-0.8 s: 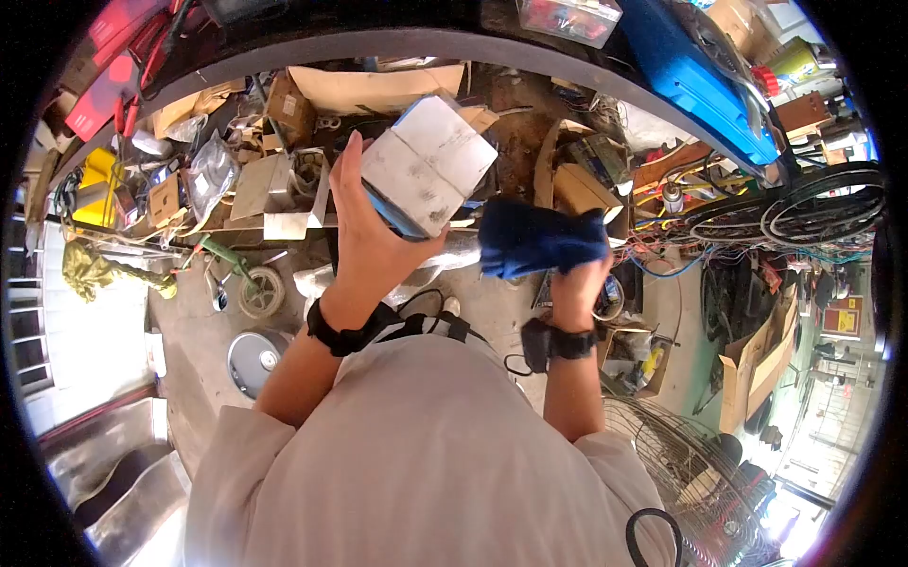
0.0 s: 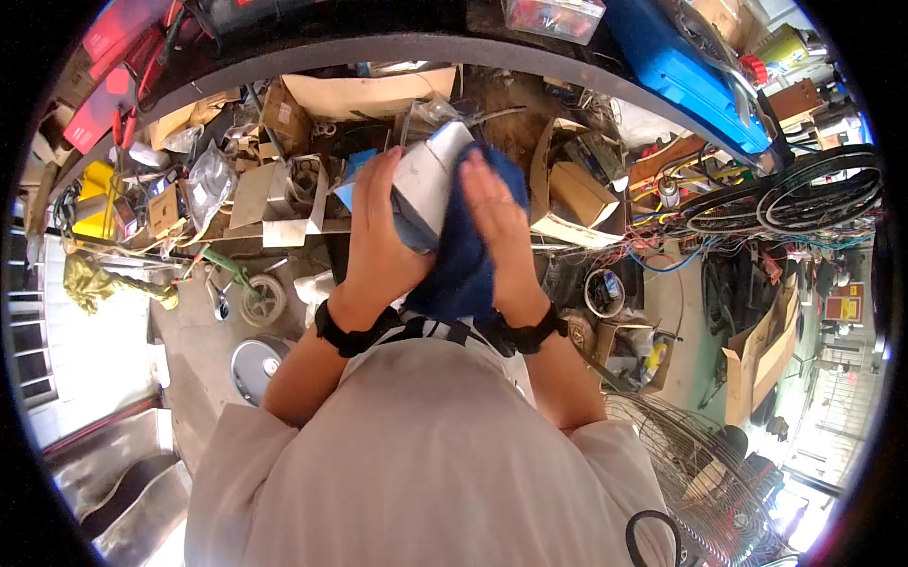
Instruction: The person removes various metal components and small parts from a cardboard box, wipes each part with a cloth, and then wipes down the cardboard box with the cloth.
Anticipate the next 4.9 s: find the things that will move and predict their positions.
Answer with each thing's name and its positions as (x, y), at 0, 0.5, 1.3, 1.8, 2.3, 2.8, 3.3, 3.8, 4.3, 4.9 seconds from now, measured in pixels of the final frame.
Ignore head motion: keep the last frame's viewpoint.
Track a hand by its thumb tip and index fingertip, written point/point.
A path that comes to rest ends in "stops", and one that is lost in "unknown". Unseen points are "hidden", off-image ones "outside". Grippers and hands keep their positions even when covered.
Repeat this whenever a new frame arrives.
blue and white cardboard box: (420, 184) (417, 176) (412, 168) (470, 169) (446, 188) (437, 214) (381, 205) (344, 217) (339, 215) (337, 202)
dark blue cloth: (461, 248) (447, 276) (575, 237) (597, 264) (489, 247) (485, 245) (443, 260) (434, 234) (420, 259) (443, 262)
left hand: (428, 218)/(393, 147) (421, 224)/(388, 145) (412, 220)/(362, 138) (472, 218)/(416, 131) (460, 235)/(434, 179) (455, 252)/(431, 205) (392, 249)/(325, 201) (360, 256)/(292, 202) (368, 255)/(321, 202) (401, 279)/(400, 219)
right hand: (460, 244)/(467, 168) (432, 257)/(434, 185) (573, 227)/(576, 201) (566, 286)/(575, 238) (473, 301)/(453, 254) (472, 294)/(455, 245) (437, 297)/(421, 246) (417, 283)/(404, 231) (403, 291)/(388, 248) (428, 290)/(416, 248)

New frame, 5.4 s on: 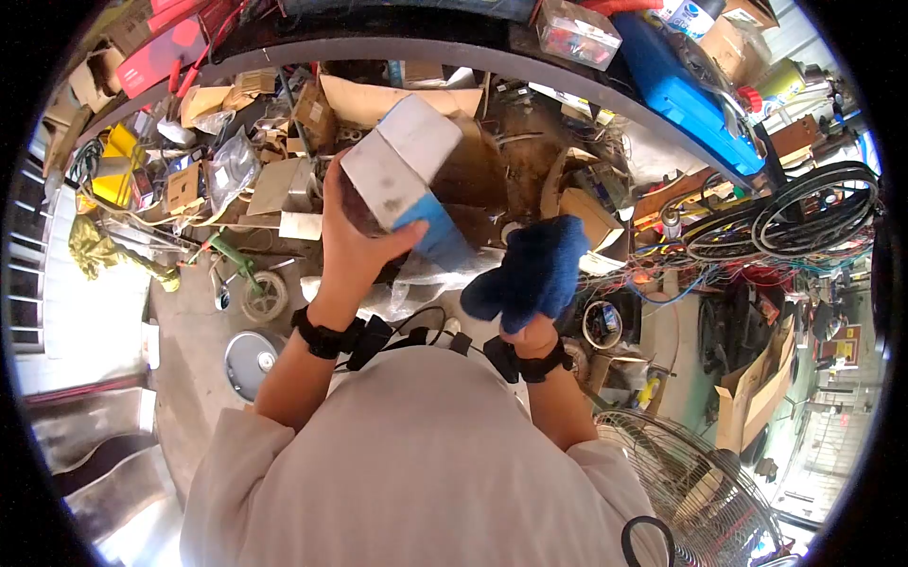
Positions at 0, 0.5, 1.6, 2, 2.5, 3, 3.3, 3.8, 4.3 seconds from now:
blue and white cardboard box: (411, 177) (422, 160) (452, 156) (448, 154) (454, 157) (450, 155) (451, 156) (438, 152) (422, 155)
dark blue cloth: (531, 272) (462, 232) (464, 242) (461, 245) (460, 260) (474, 251) (477, 239) (462, 233) (460, 223)
left hand: (421, 225)/(359, 150) (409, 213)/(361, 162) (404, 207)/(379, 185) (393, 215)/(377, 185) (388, 219)/(380, 189) (405, 219)/(376, 175) (417, 224)/(385, 178) (407, 221)/(359, 176) (378, 214)/(355, 180)
right hand: (495, 282)/(510, 242) (436, 267)/(419, 227) (432, 273)/(437, 228) (433, 263)/(430, 234) (429, 268)/(426, 241) (457, 267)/(452, 231) (445, 268)/(442, 229) (442, 266)/(436, 239) (451, 250)/(452, 242)

